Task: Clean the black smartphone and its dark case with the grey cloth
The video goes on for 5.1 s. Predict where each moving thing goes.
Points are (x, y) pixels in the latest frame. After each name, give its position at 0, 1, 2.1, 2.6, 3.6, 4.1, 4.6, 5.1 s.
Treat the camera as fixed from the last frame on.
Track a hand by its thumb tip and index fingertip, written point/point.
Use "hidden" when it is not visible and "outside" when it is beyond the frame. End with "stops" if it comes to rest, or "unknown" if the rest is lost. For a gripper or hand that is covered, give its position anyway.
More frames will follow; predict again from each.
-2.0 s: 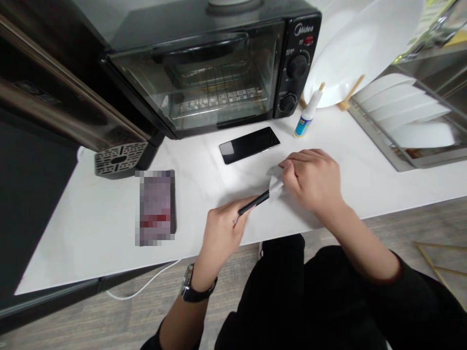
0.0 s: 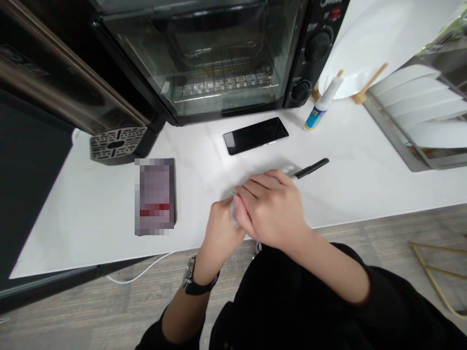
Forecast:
dark translucent phone case: (301, 173) (266, 190) (266, 193) (253, 200) (302, 177) (279, 138) (274, 173) (266, 168)
grey cleaning cloth: (235, 209) (278, 181) (281, 179) (265, 183) (232, 201) (279, 94) (264, 110) (252, 123)
left hand: (246, 206)/(249, 218) (256, 200)/(260, 203) (256, 200)/(262, 199) (251, 202)/(256, 206) (245, 203)/(246, 214) (304, 176)/(279, 122) (285, 161)/(294, 184) (258, 142)/(288, 171)
right hand: (241, 191)/(245, 195) (285, 156)/(278, 164) (287, 159)/(281, 168) (272, 171)/(274, 179) (236, 183)/(247, 190) (290, 70)/(258, 112) unknown

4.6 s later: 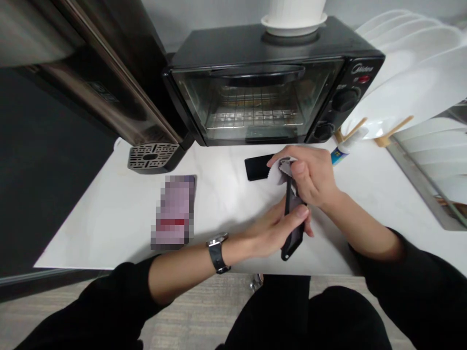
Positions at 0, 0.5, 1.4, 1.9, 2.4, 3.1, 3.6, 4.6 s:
dark translucent phone case: (293, 209) (287, 204) (281, 202) (281, 202) (283, 203) (282, 204) (282, 206) (283, 212)
grey cleaning cloth: (290, 149) (276, 158) (271, 163) (273, 162) (271, 159) (274, 161) (270, 164) (268, 168)
left hand: (307, 203)/(313, 223) (282, 179)/(308, 209) (278, 178)/(297, 192) (279, 177)/(295, 191) (280, 178)/(298, 196) (283, 180)/(296, 191) (280, 179)/(297, 194) (275, 177)/(302, 211)

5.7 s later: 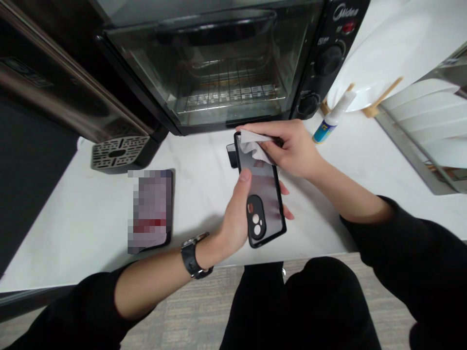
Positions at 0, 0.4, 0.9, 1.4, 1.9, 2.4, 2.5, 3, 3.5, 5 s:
dark translucent phone case: (260, 190) (265, 187) (264, 188) (266, 193) (268, 196) (259, 184) (268, 194) (259, 182) (259, 176) (281, 152)
grey cleaning cloth: (255, 147) (262, 139) (259, 142) (261, 143) (256, 146) (255, 138) (258, 143) (256, 137) (258, 131) (249, 183)
left hand: (250, 160)/(284, 191) (249, 160)/(284, 187) (248, 164)/(286, 190) (251, 166)/(290, 194) (256, 159)/(289, 186) (246, 155)/(274, 162) (258, 157)/(281, 168) (246, 154)/(273, 162) (237, 150)/(277, 156) (276, 180)/(277, 183)
right hand: (259, 139)/(237, 138) (252, 134)/(268, 151) (251, 134)/(260, 150) (251, 135)/(262, 148) (252, 140)/(242, 140) (261, 135)/(236, 124) (257, 136)/(238, 132) (264, 133)/(238, 125) (254, 125)/(269, 141) (264, 197)/(240, 170)

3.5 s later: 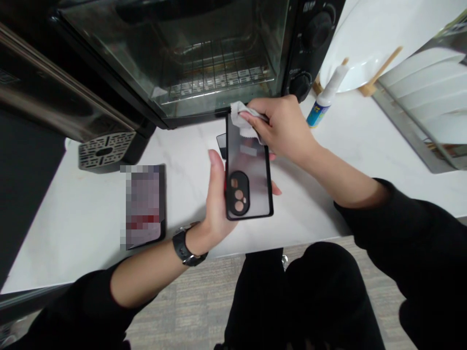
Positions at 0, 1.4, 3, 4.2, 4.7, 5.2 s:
dark translucent phone case: (249, 166) (271, 139) (279, 128) (271, 162) (261, 173) (286, 133)
grey cleaning cloth: (245, 119) (237, 173) (251, 179) (284, 149) (265, 164) (257, 188)
left hand: (219, 139)/(265, 143) (267, 169)/(269, 173) (272, 182)/(272, 171) (272, 174)/(277, 157) (271, 179)/(277, 170) (268, 194)/(275, 177)
right hand: (240, 111)/(258, 128) (253, 187)/(228, 161) (258, 200)/(234, 163) (282, 125)/(269, 137) (266, 158)/(250, 148) (259, 192)/(234, 174)

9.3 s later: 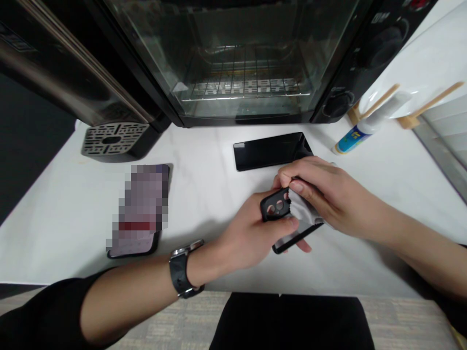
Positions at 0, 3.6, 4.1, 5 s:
dark translucent phone case: (296, 216) (270, 220) (290, 194) (270, 221)
grey cleaning cloth: (303, 206) (327, 163) (306, 173) (286, 216)
left hand: (308, 220)/(306, 217) (286, 214)/(303, 193) (285, 204)/(300, 192) (282, 214)/(301, 192)
right hand: (291, 186)/(284, 193) (284, 216)/(252, 187) (305, 163)/(282, 147) (289, 219)/(254, 187)

